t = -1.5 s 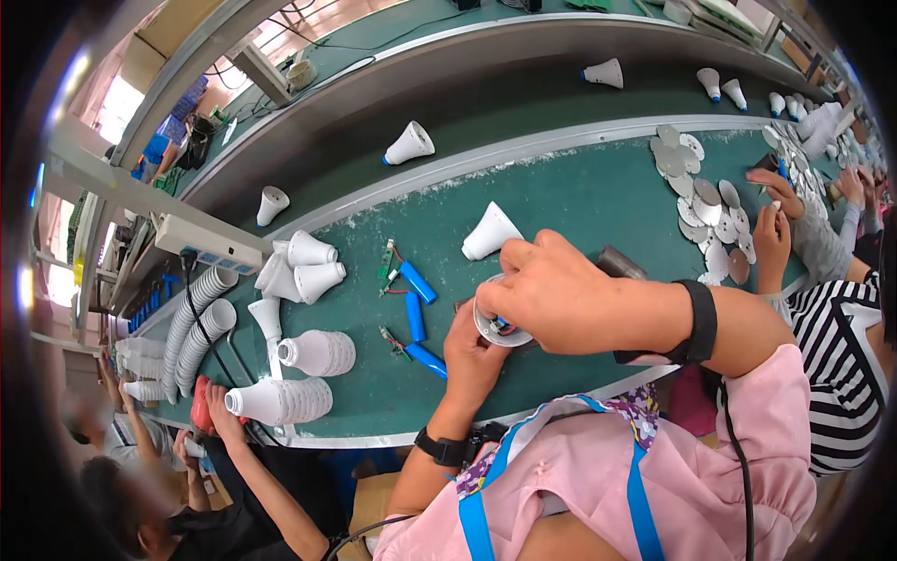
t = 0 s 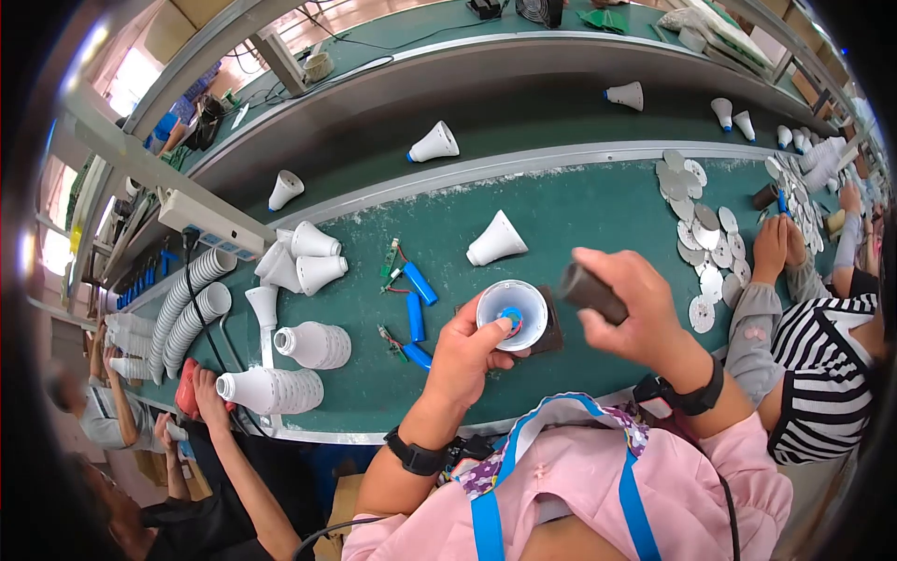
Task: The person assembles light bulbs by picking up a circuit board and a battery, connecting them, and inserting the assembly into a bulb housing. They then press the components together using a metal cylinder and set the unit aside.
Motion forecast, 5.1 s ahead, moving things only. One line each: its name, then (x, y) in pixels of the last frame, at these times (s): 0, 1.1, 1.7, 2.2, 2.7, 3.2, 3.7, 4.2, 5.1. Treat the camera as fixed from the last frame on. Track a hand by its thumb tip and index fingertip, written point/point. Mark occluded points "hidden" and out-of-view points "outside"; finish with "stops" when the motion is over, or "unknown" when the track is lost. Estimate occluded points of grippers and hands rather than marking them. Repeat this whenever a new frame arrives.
white bulb housing: (512, 314) (502, 329) (508, 317) (507, 318) (625, 233) (649, 213) (656, 226) stops
blue battery with circuit board: (510, 318) (506, 331) (508, 321) (509, 321) (597, 260) (654, 216) hidden hidden hidden
dark metal cylinder: (593, 295) (502, 319) (571, 281) (599, 287) stops
white bulb housing: (496, 240) (496, 240) (496, 240) (496, 240) (496, 240) (496, 232) (485, 228) (495, 259) (495, 259)
left hand: (510, 320)/(512, 290) (479, 309)/(508, 293) (466, 308)/(495, 292) (471, 267)/(459, 247) (480, 259)/(465, 232) (484, 258)/(468, 235) (481, 254)/(468, 240) (469, 285)/(451, 257) (396, 291)/(376, 270)
right hand: (587, 310)/(585, 250) (530, 320)/(497, 275) (568, 305)/(554, 253) (512, 361)/(504, 274) (631, 221)/(632, 205) (635, 231)/(654, 184) (650, 225)/(664, 199) (664, 221)/(681, 195) (596, 264)/(594, 238)

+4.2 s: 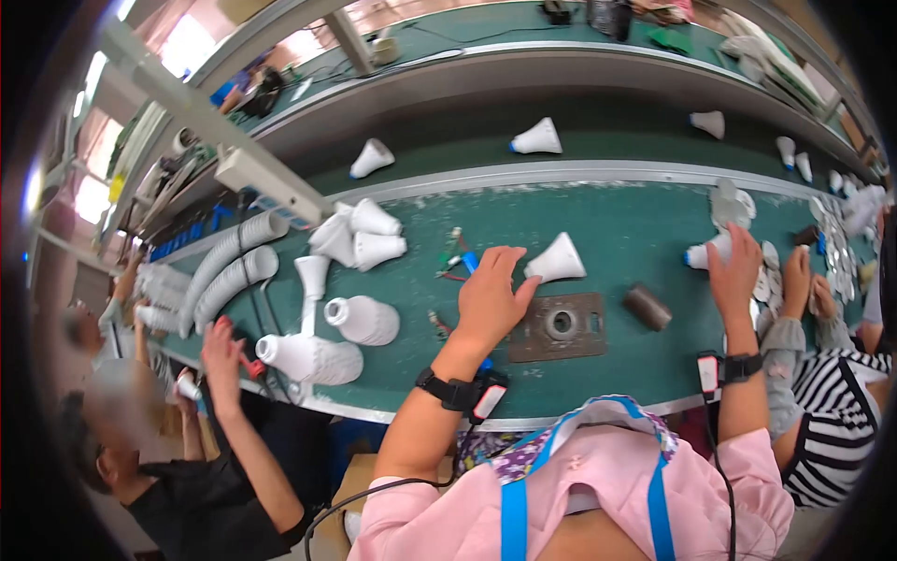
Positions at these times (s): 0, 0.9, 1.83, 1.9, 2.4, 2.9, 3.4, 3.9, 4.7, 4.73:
white bulb housing: (377, 250) (377, 250) (377, 250) (377, 250) (367, 255) (433, 247) (530, 330) (539, 347) stops
blue battery with circuit board: (467, 297) (467, 297) (512, 321) (506, 321) (592, 326) (596, 335) (557, 343) hidden hidden hidden
left hand: (528, 281)/(515, 252) (453, 278)/(436, 255) (509, 328)/(504, 310) (515, 330)/(509, 309) (406, 248)/(399, 237) (427, 239)/(417, 220) (509, 314)/(513, 305) (519, 351)/(520, 311) (532, 371)/(532, 330) (533, 372)/(533, 331)
right hand: (713, 247)/(731, 223) (649, 278)/(651, 253) (510, 331)/(506, 310) (519, 322)/(512, 308) (597, 305)/(575, 307) (593, 317)/(572, 317) (560, 346)/(550, 343) (564, 354)/(545, 336) (563, 358)/(552, 364) (563, 358)/(552, 364)

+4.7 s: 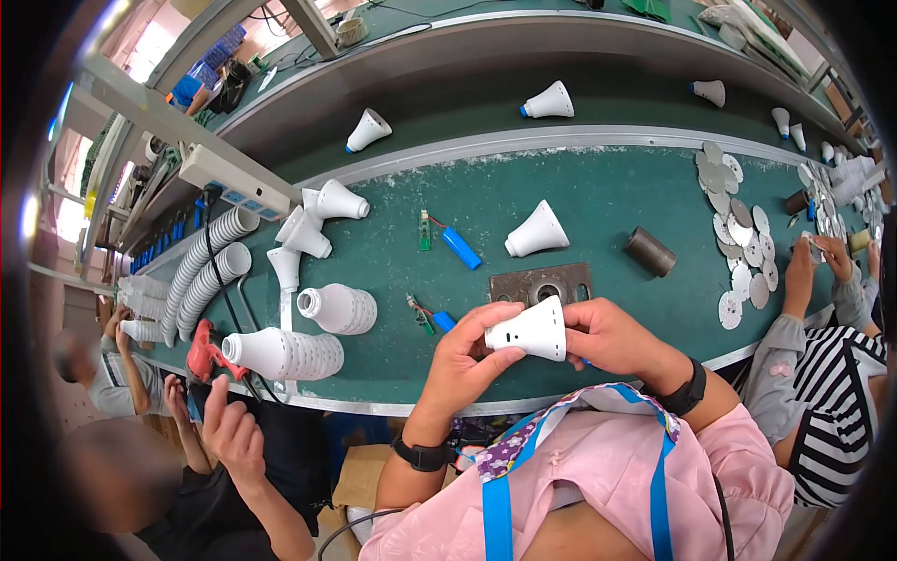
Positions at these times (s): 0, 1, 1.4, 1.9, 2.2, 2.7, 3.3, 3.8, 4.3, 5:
white bulb housing: (530, 330) (536, 340) (532, 328) (514, 312) (520, 301) (529, 289) (548, 287) (543, 289) (543, 287) (558, 288)
blue battery with circuit board: hidden (582, 367) (577, 352) (571, 335) (566, 296) (544, 292) (544, 300) (537, 307) (542, 302) (550, 297)
left hand: (520, 354)/(517, 310) (524, 364)/(523, 316) (494, 337)/(498, 301) (478, 319)/(486, 302) (475, 314)/(486, 294) (483, 303)/(496, 291) (556, 312)/(544, 275) (547, 327)/(546, 277) (547, 297)/(548, 264) (547, 297)/(549, 267)
right hand: (552, 337)/(541, 344) (558, 340)/(534, 342) (554, 346)/(530, 332) (555, 340)/(558, 324) (581, 308)/(584, 288) (556, 308)/(554, 286) (577, 300)/(576, 288) (571, 306)/(571, 294) (571, 305)/(568, 290) (633, 281)/(630, 230)

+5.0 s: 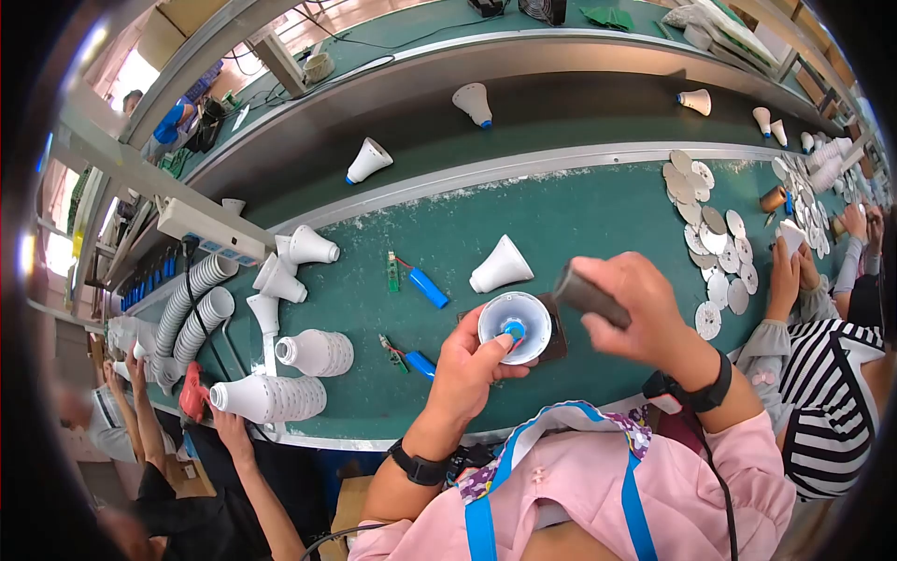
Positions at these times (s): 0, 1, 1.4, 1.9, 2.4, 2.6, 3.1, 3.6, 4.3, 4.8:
dark metal cylinder: (591, 299) (521, 326) (513, 332) (610, 292) (630, 300) (628, 300) (634, 297) (535, 311) (623, 305) (623, 306)
white bulb housing: (514, 328) (449, 367) (449, 381) (499, 350) (529, 334) (540, 335) (542, 329) (498, 345) (548, 284) (715, 286)
left hand: (507, 336)/(509, 304) (510, 338)/(513, 304) (505, 336)/(512, 306) (499, 338)/(509, 310) (492, 336)/(510, 309) (489, 332)/(511, 310) (483, 331)/(507, 313) (480, 328)/(505, 304) (441, 269)/(482, 244) (573, 253)/(565, 236)
right hand: (591, 313)/(582, 266) (542, 341)/(494, 308) (537, 338)/(490, 302) (611, 314)/(604, 259) (627, 316)/(636, 275) (625, 316)/(635, 275) (619, 316)/(631, 269) (546, 326)/(524, 280) (604, 308)/(611, 271) (620, 323)/(628, 289)

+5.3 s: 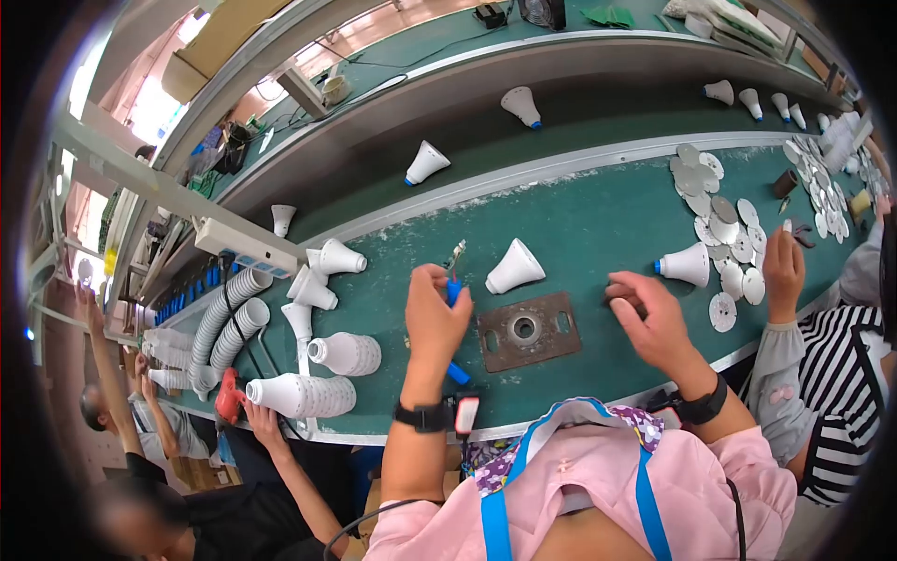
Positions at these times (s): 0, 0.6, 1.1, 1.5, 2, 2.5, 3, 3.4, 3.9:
white bulb housing: (514, 266) (514, 266) (515, 265) (523, 316) (532, 340) (531, 352) stops
blue battery with circuit board: (453, 285) (552, 338) (603, 326) (588, 332) (581, 376) stops
left hand: (466, 293)/(444, 275) (527, 328)/(523, 319) (509, 283)/(489, 247) (512, 340)/(508, 290) (517, 361)/(496, 321) (513, 363)/(512, 328) (523, 375)/(517, 333) stops
right hand: (613, 306)/(620, 276) (573, 312)/(559, 306) (594, 289)/(582, 296) (572, 306)/(565, 305) (550, 337)/(539, 346) (550, 347)/(544, 354) stops

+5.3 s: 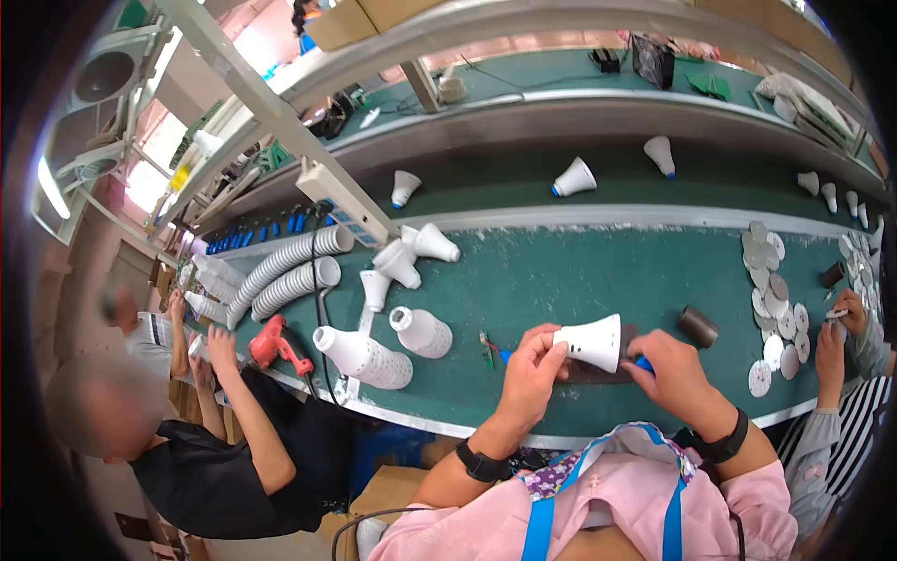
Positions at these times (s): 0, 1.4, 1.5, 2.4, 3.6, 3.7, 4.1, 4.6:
white bulb housing: (590, 342) (604, 334) (610, 333) (590, 346) (596, 338) (598, 338) (596, 332) (606, 336)
blue battery with circuit board: (642, 363) (629, 344) (633, 343) (602, 348) (601, 352) (603, 351) (604, 346) (605, 339)
left hand: (564, 345)/(571, 341) (568, 336)/(576, 327) (578, 339)/(584, 317) (603, 362)/(598, 337) (600, 336)/(606, 313) stops
right hand: (626, 374)/(630, 348) (627, 356)/(625, 336) (631, 353)/(629, 335) (622, 347)/(613, 325) (617, 345)/(603, 331) (614, 344)/(606, 333) (610, 347)/(607, 338) (684, 331)/(684, 303)

